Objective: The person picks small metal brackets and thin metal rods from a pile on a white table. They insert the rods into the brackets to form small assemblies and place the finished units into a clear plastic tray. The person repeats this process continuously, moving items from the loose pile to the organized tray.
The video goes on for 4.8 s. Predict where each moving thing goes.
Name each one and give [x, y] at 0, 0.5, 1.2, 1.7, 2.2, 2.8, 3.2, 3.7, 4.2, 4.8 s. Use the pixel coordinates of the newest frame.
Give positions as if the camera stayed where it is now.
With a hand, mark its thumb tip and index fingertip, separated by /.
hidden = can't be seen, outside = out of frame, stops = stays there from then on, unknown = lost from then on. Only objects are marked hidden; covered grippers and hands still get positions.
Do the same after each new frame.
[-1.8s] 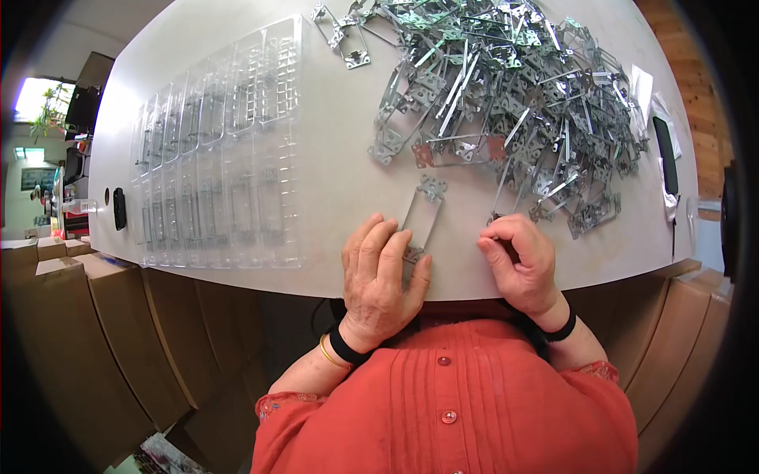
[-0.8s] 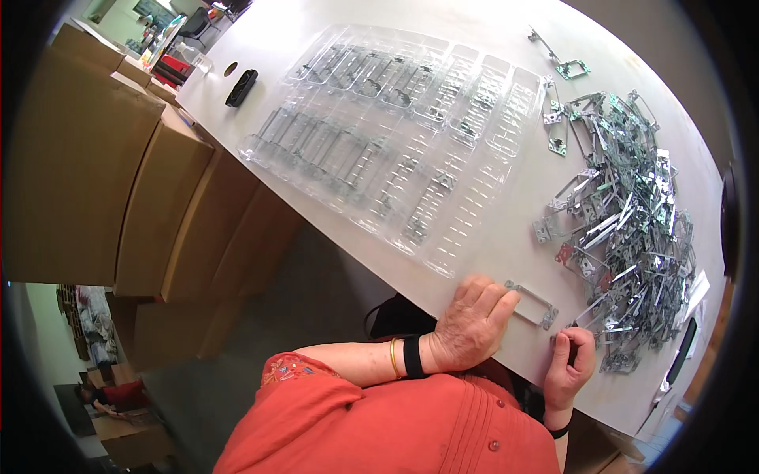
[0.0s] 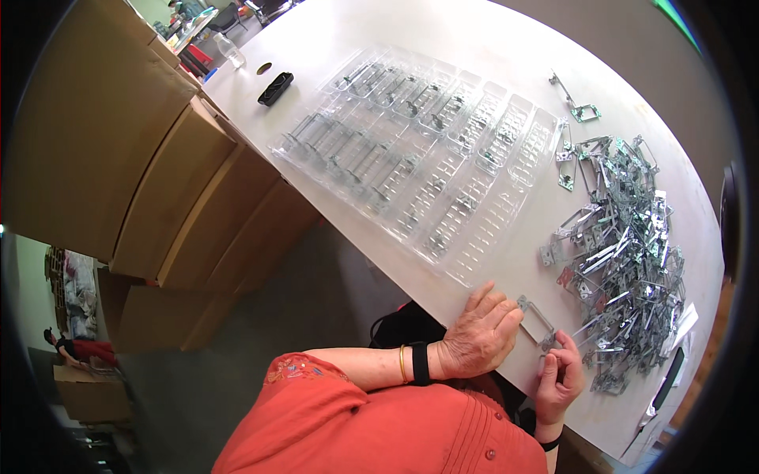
rectangular metal bracket: [536, 324] [536, 323] [534, 319] [530, 311] [529, 304] [522, 304] [520, 309] [513, 332] [511, 341] [507, 331]
thin metal rod: hidden hidden hidden hidden hidden [532, 354] [533, 354] [536, 353] [549, 352] [546, 348]
left hand: [513, 329]/[521, 312] [514, 330]/[522, 312] [512, 333]/[523, 310] [517, 340]/[530, 308] [511, 335]/[525, 316] [508, 340]/[524, 318] [502, 341]/[522, 318] [482, 368]/[504, 353] [497, 331]/[503, 321] [494, 317]/[493, 307]
right hand: [548, 357]/[552, 354] [547, 355]/[552, 353] [546, 357]/[548, 355] [527, 360]/[530, 357] [539, 359]/[541, 356] [534, 357]/[540, 352] [534, 356]/[539, 351] [535, 355]/[541, 350] [550, 354]/[553, 348] [546, 350]/[551, 346]

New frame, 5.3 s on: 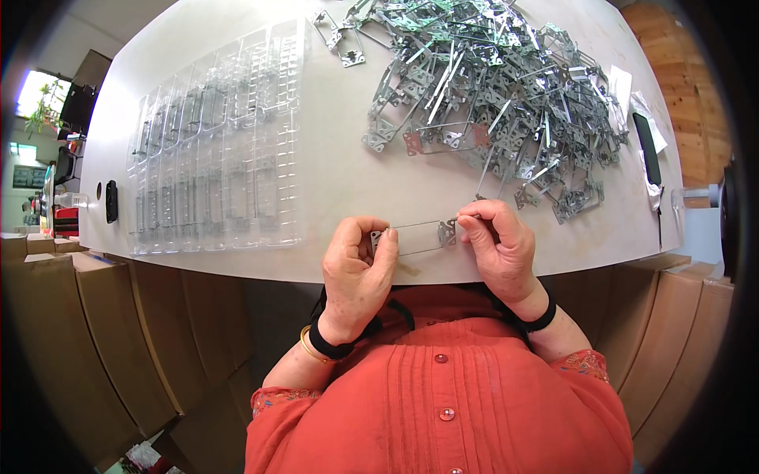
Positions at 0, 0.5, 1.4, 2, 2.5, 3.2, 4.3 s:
rectangular metal bracket: [414, 237] [415, 238] [414, 236] [414, 234] [405, 222] stops

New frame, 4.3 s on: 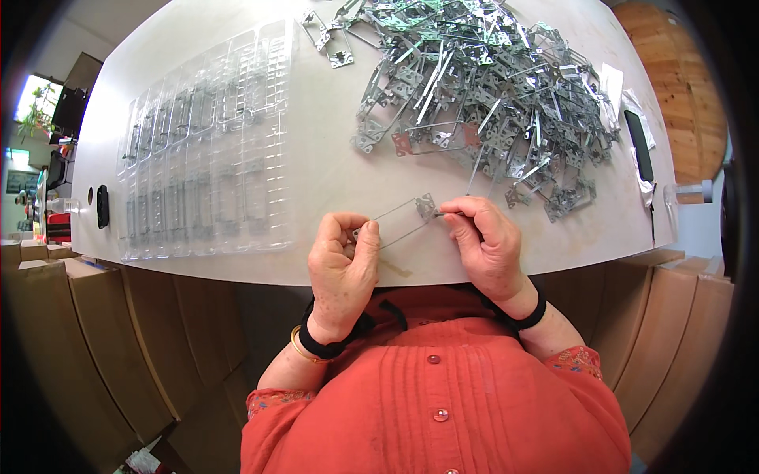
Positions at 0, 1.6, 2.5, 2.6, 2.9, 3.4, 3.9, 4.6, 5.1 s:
rectangular metal bracket: [396, 223] [397, 229] [388, 233] [389, 233] [387, 225] [400, 232] [410, 236] stops
thin metal rod: [445, 213] [426, 251] [435, 233] [435, 233] [437, 232] [453, 221] [446, 223] stops
left hand: [373, 224]/[366, 225] [384, 215]/[366, 190] [382, 242]/[375, 203] [378, 241]/[375, 203] [382, 241]/[375, 201] [399, 252]/[389, 205] [408, 252]/[404, 216] [408, 255]/[407, 217] unknown
right hand: [448, 217]/[449, 209] [429, 255]/[439, 249] [435, 238]/[430, 225] [434, 238]/[430, 226] [437, 237]/[437, 226] [449, 227]/[450, 215] [447, 225]/[447, 215] [442, 227]/[446, 218] [441, 228]/[446, 218]

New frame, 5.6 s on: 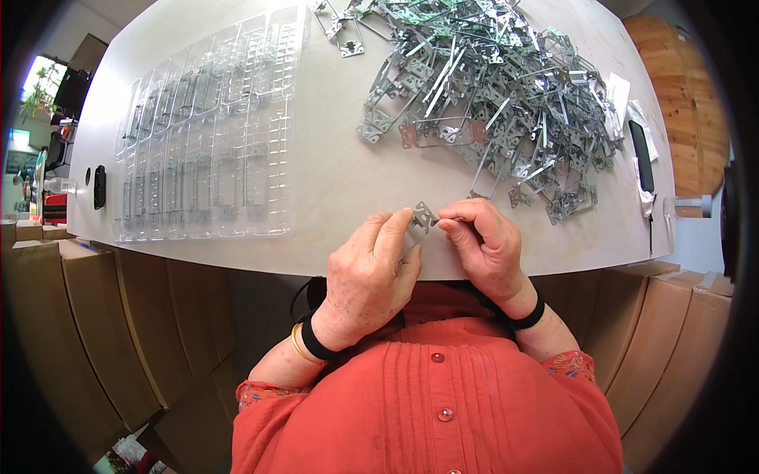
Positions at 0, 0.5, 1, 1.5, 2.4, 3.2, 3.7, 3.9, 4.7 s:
rectangular metal bracket: [415, 230] [417, 231] [430, 238] [429, 239] [428, 239] [432, 236] [410, 216] [399, 219] [404, 222]
thin metal rod: [445, 219] [452, 217] [450, 216] [447, 218] [443, 217] [460, 217] [477, 208] [473, 208] [469, 217]
left hand: [407, 251]/[406, 212] [408, 250]/[410, 214] [417, 258]/[422, 224] [417, 259]/[423, 226] [417, 258]/[424, 225] [416, 254]/[424, 216] [421, 228]/[403, 191] [400, 242]/[377, 204] [396, 243]/[383, 222]
right hand: [443, 223]/[446, 214] [449, 221]/[455, 215] [447, 221]/[449, 210] [444, 222]/[449, 212] [442, 223]/[447, 214] [458, 220]/[457, 211] [478, 210]/[474, 203] [473, 210]/[469, 204] [471, 212]/[468, 209]

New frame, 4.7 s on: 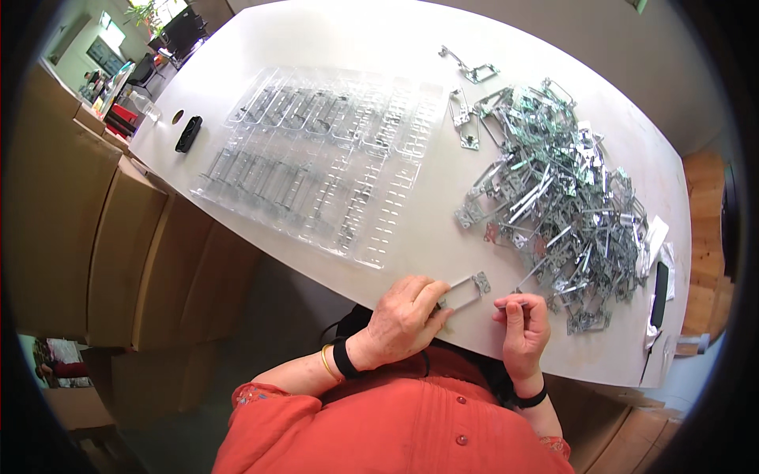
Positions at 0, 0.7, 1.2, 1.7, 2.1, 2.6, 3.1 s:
rectangular metal bracket: [460, 295] [460, 293] [460, 293] [459, 294] [460, 296] [326, 191] [323, 189]
left hand: [446, 309]/[446, 289] [453, 305]/[445, 303] [455, 305]/[446, 302] [454, 306]/[445, 303] [451, 306]/[443, 306] [326, 226]/[318, 229] [316, 207]/[311, 211]

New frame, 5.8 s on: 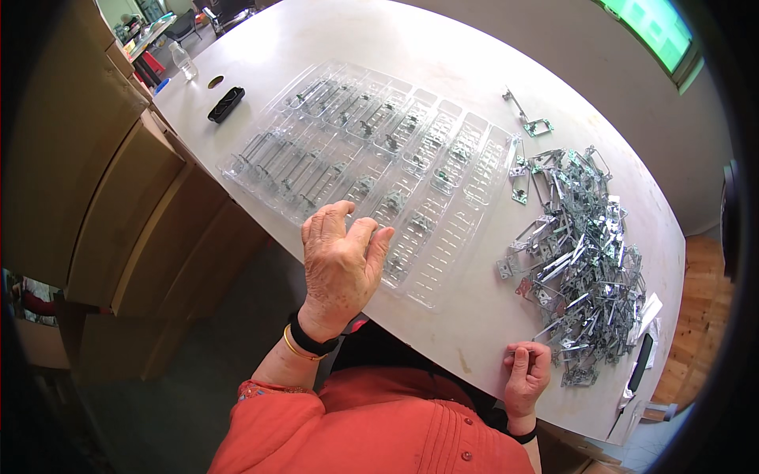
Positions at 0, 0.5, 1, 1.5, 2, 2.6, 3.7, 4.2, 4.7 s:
left hand: [387, 232]/[373, 224] [386, 235]/[375, 230] [486, 361]/[440, 363] [487, 456]/[490, 443] [501, 455]/[506, 443] [516, 447]/[530, 447] [492, 359]/[503, 316] [481, 354]/[490, 308] [484, 355]/[506, 313]
right hand: [519, 350]/[520, 349] [520, 350]/[520, 348] [522, 349]/[521, 349] [528, 347]/[526, 346] [528, 348]/[527, 346] [527, 349]/[526, 347] [519, 353]/[519, 353] [512, 351]/[513, 349] [504, 360]/[509, 358]

